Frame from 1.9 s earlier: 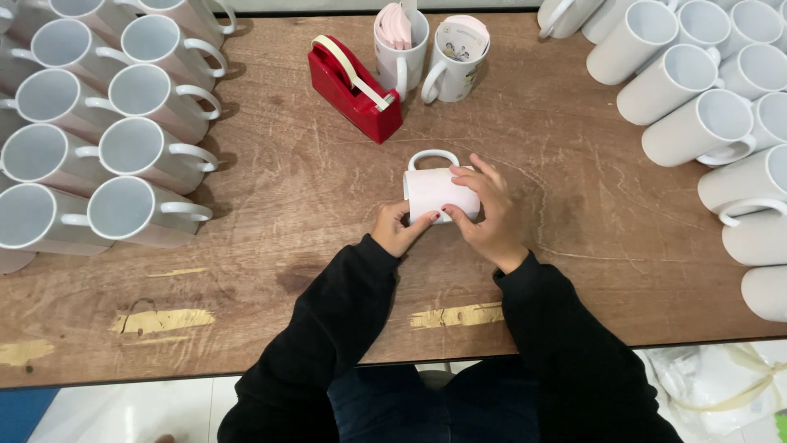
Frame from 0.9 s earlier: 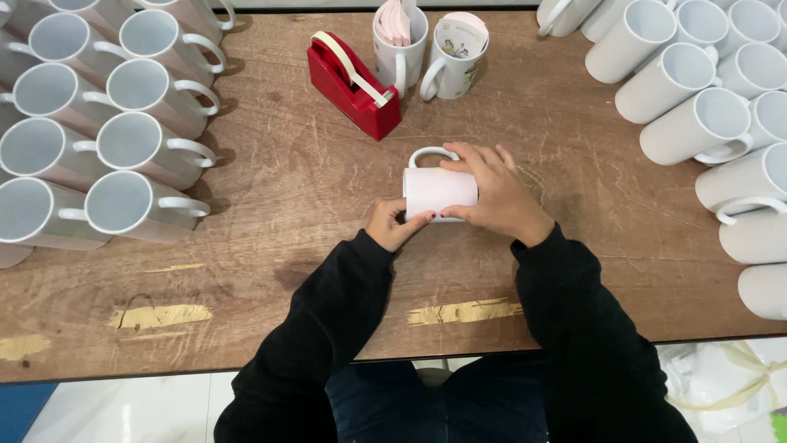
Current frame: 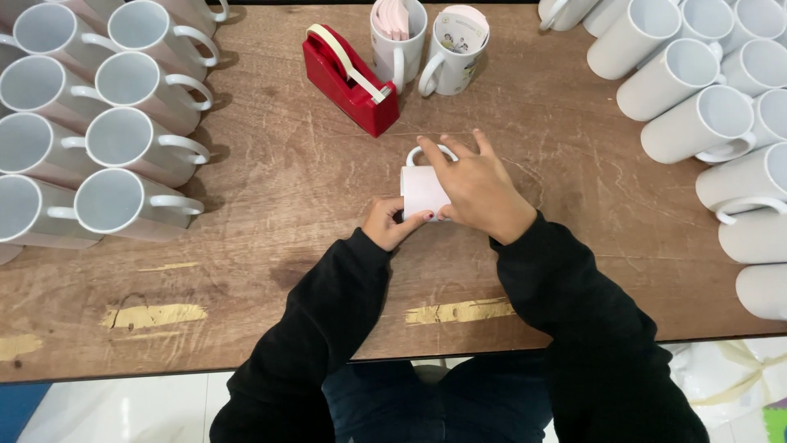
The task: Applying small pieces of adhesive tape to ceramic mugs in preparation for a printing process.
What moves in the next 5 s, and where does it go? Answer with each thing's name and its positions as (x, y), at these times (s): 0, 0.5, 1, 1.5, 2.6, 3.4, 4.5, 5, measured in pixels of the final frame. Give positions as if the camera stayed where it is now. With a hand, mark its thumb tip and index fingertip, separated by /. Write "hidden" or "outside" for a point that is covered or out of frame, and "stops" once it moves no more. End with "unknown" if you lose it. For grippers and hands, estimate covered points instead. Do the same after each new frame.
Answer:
white ceramic mug: (428, 191) (428, 195) (440, 209) (424, 176) (428, 188) (424, 201) (429, 195) (427, 195)
pale pink transfer paper: (425, 190) (427, 193) (441, 213) hidden hidden hidden hidden hidden
pale pink transfer paper: hidden hidden hidden hidden (461, 29) (425, 185) stops
left hand: (429, 215)/(419, 220) (431, 221)/(420, 223) (414, 237)/(426, 215) (405, 189)/(405, 178) (415, 198)/(408, 209) (404, 193)/(418, 197) (430, 212)/(423, 164) (430, 211)/(420, 165)
right hand: (443, 219)/(424, 142) (438, 238)/(422, 147) (454, 172)/(447, 155) (448, 212)/(434, 211) (472, 24)/(480, 32) (416, 211)/(410, 206) (442, 207)/(448, 165) (440, 211)/(447, 168)

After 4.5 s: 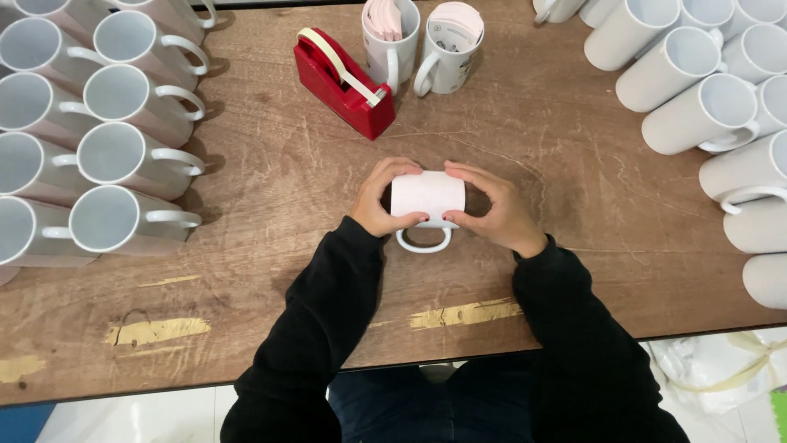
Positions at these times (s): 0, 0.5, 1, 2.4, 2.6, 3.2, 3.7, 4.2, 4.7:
white ceramic mug: (428, 203) (426, 203) (426, 204) (424, 205) (419, 205) (412, 204) (412, 204) (420, 208) (425, 210)
pale pink transfer paper: (428, 194) (426, 195) (426, 196) (424, 198) (418, 196) (411, 195) (411, 195) (421, 203) (425, 207)
small piece of tape: hidden hidden hidden hidden hidden (381, 100) (388, 94) (454, 154) (438, 176)
right hand: (442, 214)/(446, 172) (440, 219)/(445, 175) (440, 219)/(445, 176) (440, 160)/(440, 116) (376, 99)/(371, 93) (383, 98)/(384, 102) (393, 101)/(394, 105) (462, 154)/(449, 144) (452, 180)/(441, 176)

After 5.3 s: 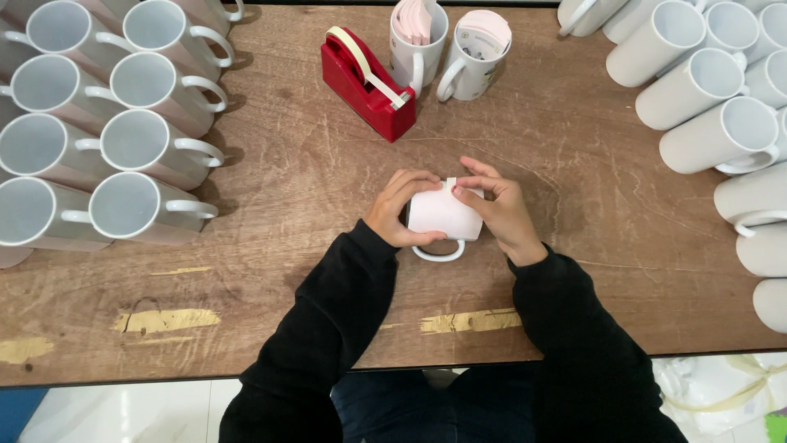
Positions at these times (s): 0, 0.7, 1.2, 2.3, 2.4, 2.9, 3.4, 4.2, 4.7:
white ceramic mug: (444, 214) (444, 216) (435, 215) (446, 202) (446, 200) (446, 199) (430, 198) (435, 200) (440, 202)
pale pink transfer paper: (444, 213) (443, 213) (433, 210) (448, 192) (446, 190) (447, 190) (432, 188) (436, 191) (442, 192)
small piece of tape: hidden hidden hidden hidden hidden hidden (392, 96) (405, 98) (430, 108)
left hand: (448, 237)/(440, 186) (448, 237)/(440, 187) (444, 235)/(438, 189) (450, 208)/(432, 197) (442, 209)/(433, 207) stops
right hand: (453, 194)/(454, 182) (443, 204)/(464, 163) (421, 214)/(448, 183) (456, 222)/(464, 173) (456, 219)/(464, 171) (420, 148)/(421, 109) (392, 97)/(391, 93) (409, 105)/(408, 111) (427, 104)/(429, 106)

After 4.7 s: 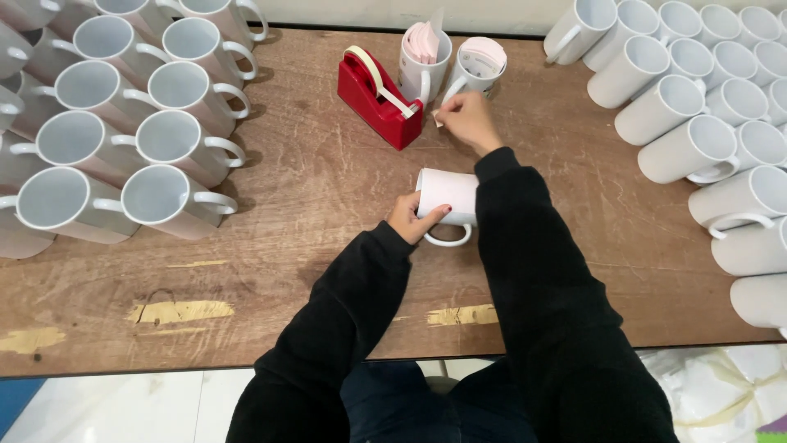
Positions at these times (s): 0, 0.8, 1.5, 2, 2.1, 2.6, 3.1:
white ceramic mug: (448, 201) (451, 200) (451, 198) (451, 198) (452, 199) (451, 198) (351, 206)
pale pink transfer paper: (449, 192) (452, 189) (452, 189) (451, 190) (452, 191) (452, 195) (375, 201)
small piece of tape: (438, 118) (456, 212) (456, 205) hidden hidden hidden hidden
left hand: (445, 209)/(439, 209) (448, 209)/(440, 208) (446, 208)/(438, 209) (447, 208)/(441, 209) (445, 210)/(440, 211) (445, 209)/(439, 209) (361, 195)/(360, 217)
right hand: (435, 114)/(437, 117) (461, 211)/(478, 193) (454, 204)/(457, 199) (452, 202)/(455, 179) (454, 201)/(457, 179) (453, 222)/(469, 182) (375, 254)/(374, 253)

